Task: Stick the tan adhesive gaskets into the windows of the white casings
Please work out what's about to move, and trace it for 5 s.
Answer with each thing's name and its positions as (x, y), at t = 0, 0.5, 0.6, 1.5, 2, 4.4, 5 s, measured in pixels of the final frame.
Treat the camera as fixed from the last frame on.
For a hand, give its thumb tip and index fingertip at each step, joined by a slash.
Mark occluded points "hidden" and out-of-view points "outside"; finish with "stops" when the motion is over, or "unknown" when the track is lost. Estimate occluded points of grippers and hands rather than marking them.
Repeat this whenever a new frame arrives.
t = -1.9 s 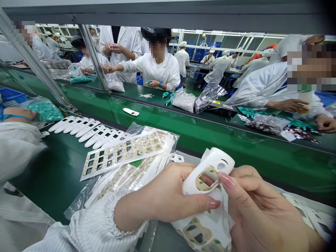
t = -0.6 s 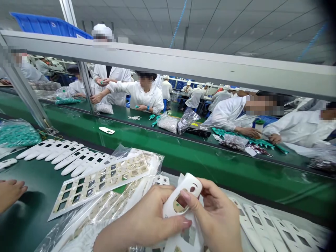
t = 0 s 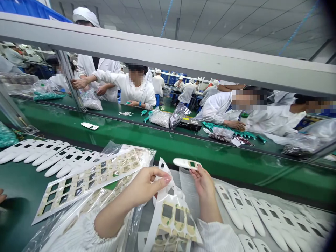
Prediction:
white plastic casing: (187, 164) (193, 150) stops
white plastic casing: hidden hidden hidden hidden hidden (179, 189) (176, 181)
backing sheet of tan gaskets: (171, 213) (161, 178) (160, 177) (159, 178) (157, 175) (185, 235) (192, 223)
tan adhesive gasket: hidden hidden hidden (181, 184) (177, 180) (213, 146) (207, 200)
left hand: (172, 177)/(172, 180) (154, 161)/(152, 155) (152, 160)/(149, 153) (147, 163)/(145, 155) (145, 161)/(143, 152) (186, 209)/(184, 205) (186, 193)/(185, 205)
right hand: (198, 160)/(195, 159) (180, 176)/(177, 159) (175, 183)/(176, 159) (180, 180)/(180, 177) (181, 178)/(181, 178) (191, 186)/(216, 150) (217, 188)/(220, 194)

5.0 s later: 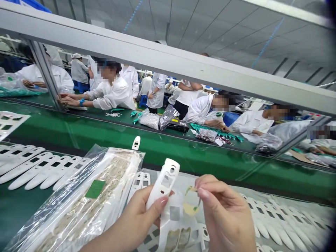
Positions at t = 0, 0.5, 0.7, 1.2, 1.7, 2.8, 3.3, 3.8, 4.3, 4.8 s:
white plastic casing: (163, 184) (164, 186) (165, 186) (164, 185) (165, 185) (170, 194) stops
backing sheet of tan gaskets: (178, 225) (179, 224) (178, 226) (176, 223) (178, 225) (173, 235) (173, 236) (173, 235) stops
tan adhesive gasket: (192, 201) (187, 187) (183, 190) (181, 186) (184, 186) (174, 196) stops
left hand: (172, 196)/(173, 208) (174, 199)/(175, 201) (173, 199)/(175, 199) (174, 198)/(177, 196) (173, 198)/(174, 203) (177, 209)/(173, 225) (176, 210)/(174, 226) (176, 210)/(173, 224) (175, 211)/(173, 223) (175, 210)/(173, 220)
right hand: (201, 188)/(204, 194) (193, 187)/(197, 190) (191, 187)/(195, 185) (187, 186)/(195, 174) (191, 183)/(196, 185) (181, 187)/(185, 193) stops

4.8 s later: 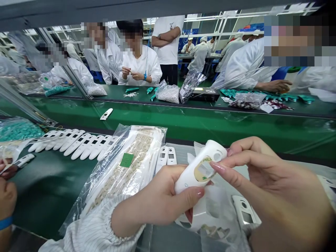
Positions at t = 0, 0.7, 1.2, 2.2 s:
white plastic casing: (201, 168) (199, 167) (193, 162) (190, 157)
backing sheet of tan gaskets: (210, 212) (208, 209) (203, 206) (199, 204)
tan adhesive gasket: (205, 169) (203, 168) (197, 162) (192, 158)
left hand: (207, 187)/(205, 196) (200, 184)/(200, 193) (198, 177)/(196, 181) (200, 174)/(195, 181)
right hand: (214, 166)/(220, 169) (211, 163)/(217, 169) (206, 149)/(219, 145) (196, 152)/(200, 156)

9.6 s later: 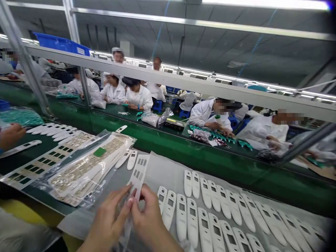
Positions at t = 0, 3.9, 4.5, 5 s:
backing sheet of tan gaskets: (136, 183) hidden (191, 176) (194, 179)

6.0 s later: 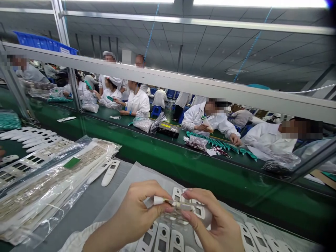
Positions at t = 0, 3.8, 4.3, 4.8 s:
backing sheet of tan gaskets: (176, 211) (167, 209) (167, 208) (171, 223)

